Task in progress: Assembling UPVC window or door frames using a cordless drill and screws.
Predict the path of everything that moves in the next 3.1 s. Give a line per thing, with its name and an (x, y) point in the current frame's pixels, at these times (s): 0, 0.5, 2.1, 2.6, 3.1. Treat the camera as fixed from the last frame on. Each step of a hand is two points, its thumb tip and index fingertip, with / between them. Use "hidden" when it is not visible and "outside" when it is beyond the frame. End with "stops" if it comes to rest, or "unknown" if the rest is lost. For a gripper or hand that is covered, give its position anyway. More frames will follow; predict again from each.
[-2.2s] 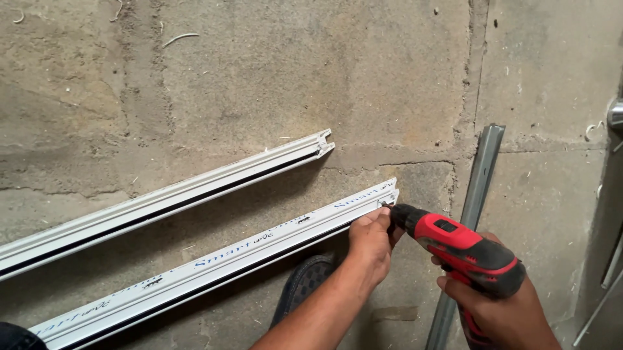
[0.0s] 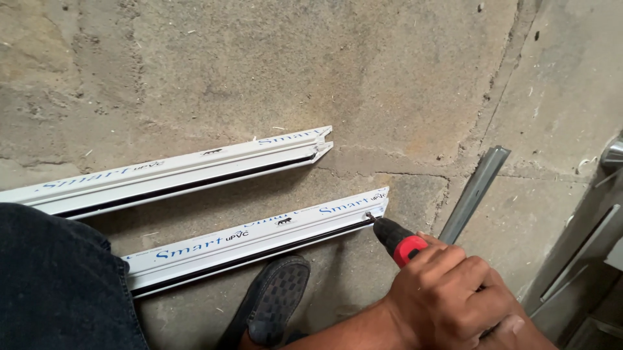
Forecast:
red and black cordless drill: (417, 253) (414, 247) hidden (479, 209) (393, 278)
shorter white uPVC profile: (234, 243) (234, 243) outside outside (108, 199)
longer white uPVC profile: (165, 178) (165, 178) (165, 178) (165, 178) (11, 178)
small metal screw: (369, 216) (369, 216) (422, 281) (351, 227) (348, 172)
left hand: (512, 320)/(483, 305) (507, 311)/(475, 297) outside outside outside
right hand: (464, 338)/(431, 312) (459, 274)/(430, 250) unknown

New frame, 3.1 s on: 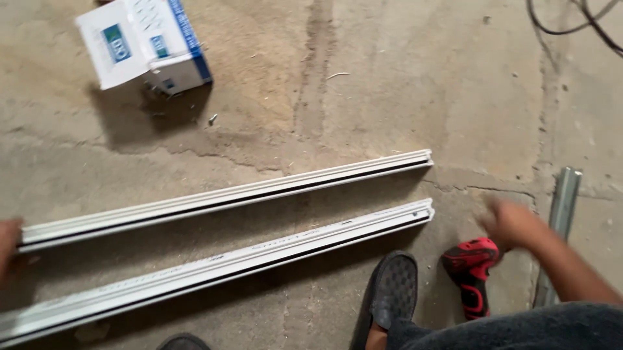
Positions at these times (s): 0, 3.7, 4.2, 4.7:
longer white uPVC profile: (224, 198) (178, 243) (244, 241) (244, 241)
left hand: (45, 250)/(28, 228) outside outside (95, 136)/(98, 122)

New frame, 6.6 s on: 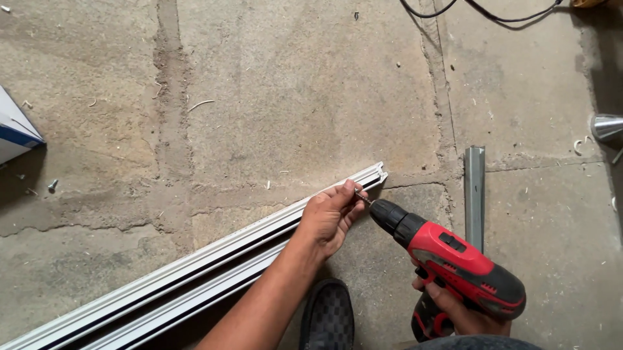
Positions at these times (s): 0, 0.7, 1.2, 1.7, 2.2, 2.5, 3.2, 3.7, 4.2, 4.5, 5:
red and black cordless drill: (456, 264) (447, 273) (475, 279) (460, 233) (444, 219) (446, 213) (386, 195) (400, 206) (396, 198) (395, 198) (385, 195)
small metal screw: (361, 196) (369, 202) (390, 221) (377, 200) (369, 196) (368, 195) (357, 199) (355, 192) (349, 186) (349, 187) (343, 180)
left hand: (350, 182)/(359, 190) (352, 192)/(361, 200) (372, 209)/(381, 218) (362, 197)/(375, 198) (366, 198)/(379, 195) (365, 197)/(378, 195) (442, 189)/(415, 179) (446, 208)/(426, 205) (437, 187)/(414, 189) (429, 185)/(411, 186) (414, 181)/(403, 187)
right hand: (433, 287)/(435, 257) (432, 297)/(433, 279) (444, 302)/(447, 276) (458, 272)/(457, 250) (444, 255)/(446, 235) (448, 248)/(452, 230) (439, 234)/(435, 215) (461, 247)/(450, 233) (463, 257)/(456, 233) (459, 263)/(455, 233) (443, 231)/(444, 226)

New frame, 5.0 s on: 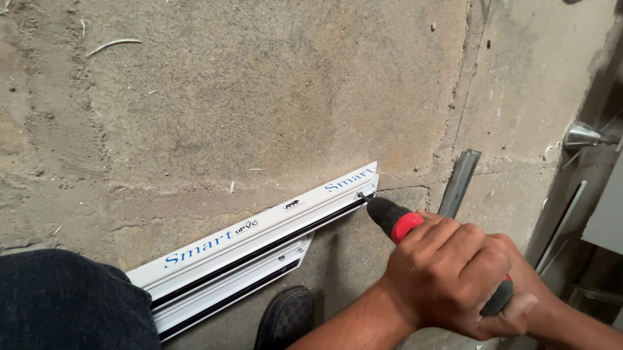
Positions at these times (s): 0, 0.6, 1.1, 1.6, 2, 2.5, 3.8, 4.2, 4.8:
red and black cordless drill: (413, 230) (400, 227) (399, 227) (393, 225) (389, 224) (385, 221) hidden outside (380, 324)
shorter white uPVC profile: (232, 288) (232, 288) (232, 288) (232, 288) (232, 288) (232, 288) (232, 288) (232, 288) outside
longer white uPVC profile: (243, 236) (243, 236) (243, 236) (243, 236) (243, 236) (243, 236) outside (87, 341) outside
small metal screw: (361, 195) (346, 200) stops
left hand: (523, 302)/(473, 269) (507, 291)/(457, 260) (508, 292)/(460, 259) (506, 283)/(453, 252) (501, 284)/(448, 249) (503, 278)/(450, 247) outside unknown
right hand: (462, 280)/(460, 269) (459, 283)/(455, 260) (459, 282)/(459, 259) (464, 273)/(465, 258) (464, 275)/(462, 256) (463, 268)/(460, 250) unknown

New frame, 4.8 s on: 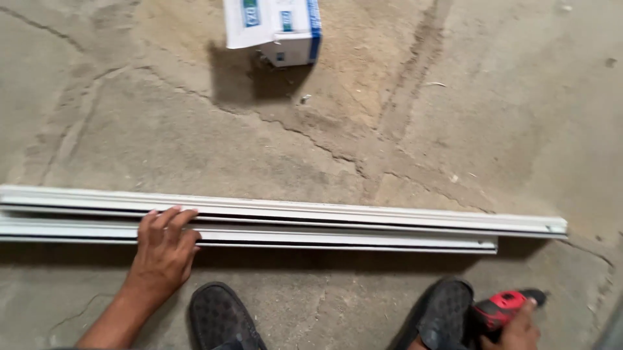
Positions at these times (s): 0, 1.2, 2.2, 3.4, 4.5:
red and black cordless drill: (504, 309) hidden hidden (425, 309) hidden
shorter white uPVC profile: (243, 238) (387, 200) (412, 216) (412, 216) (379, 195)
longer white uPVC profile: (277, 212) (384, 175) (416, 190) (416, 190) (367, 177)
left hand: (198, 248)/(198, 236) (290, 233)/(278, 190) (202, 204)/(192, 190) (183, 199)/(198, 202) (218, 238)/(201, 212)
right hand: (489, 329)/(534, 305) (549, 177)/(551, 139) (336, 79)/(328, 66) (299, 187)/(297, 169) (344, 217)/(334, 202)

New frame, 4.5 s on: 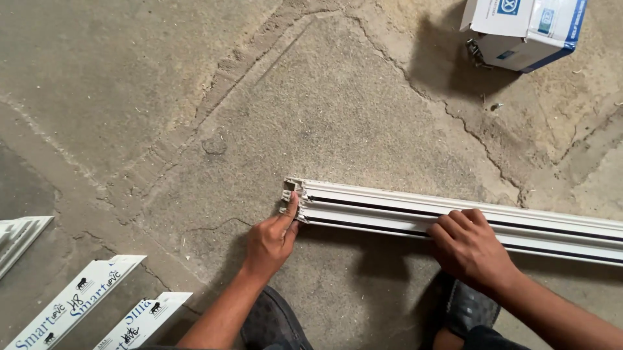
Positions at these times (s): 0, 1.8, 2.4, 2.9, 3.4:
red and black cordless drill: hidden hidden (458, 245) (435, 305) (407, 287)
shorter white uPVC profile: (467, 235) (394, 311) stops
longer white uPVC profile: (467, 215) (260, 289) stops
small metal screw: hidden (286, 217) (299, 239) (318, 249) (326, 247)
left hand: (297, 222)/(296, 190) (275, 213)/(285, 213) (283, 234)/(300, 235) (309, 242)/(324, 247) (319, 241)/(338, 242)

